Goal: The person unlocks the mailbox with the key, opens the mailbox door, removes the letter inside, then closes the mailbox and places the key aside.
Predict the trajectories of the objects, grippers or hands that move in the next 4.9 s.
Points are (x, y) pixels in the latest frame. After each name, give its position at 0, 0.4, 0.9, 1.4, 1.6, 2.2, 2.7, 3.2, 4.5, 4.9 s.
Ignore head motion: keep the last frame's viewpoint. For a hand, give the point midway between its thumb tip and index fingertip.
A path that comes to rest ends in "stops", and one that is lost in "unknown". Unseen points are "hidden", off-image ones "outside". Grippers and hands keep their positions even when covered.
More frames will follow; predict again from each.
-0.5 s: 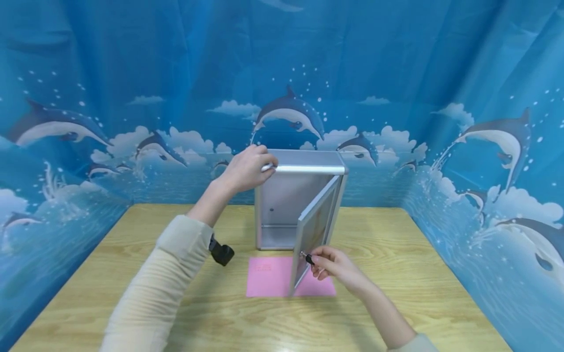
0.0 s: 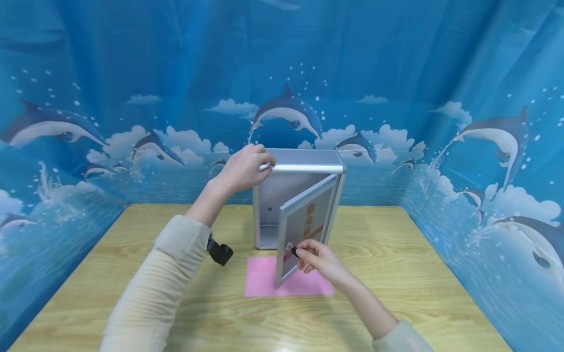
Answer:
silver mailbox door with red lettering: (307, 227) (303, 221) (300, 217) (299, 215) stops
key with black head: (293, 250) (285, 243) (278, 232) (276, 226) (275, 224) (274, 222) stops
right hand: (295, 252) (285, 244) (278, 238) (274, 233) (273, 232) (271, 229) stops

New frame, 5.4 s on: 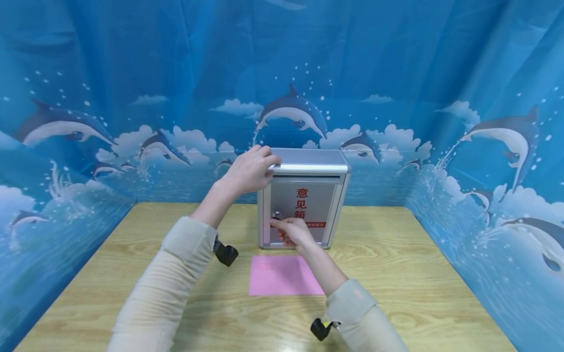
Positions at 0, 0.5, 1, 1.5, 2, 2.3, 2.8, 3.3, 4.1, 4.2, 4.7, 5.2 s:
key with black head: (278, 218) (277, 218) (278, 217) (278, 217) (277, 218) (276, 219) (273, 225) (293, 235) (340, 260) (341, 262) (344, 270) (343, 272)
right hand: (272, 226) (274, 225) (271, 221) (272, 221) (271, 223) (272, 225) (269, 229) (291, 241) (338, 260) (342, 263) (343, 269) (345, 270)

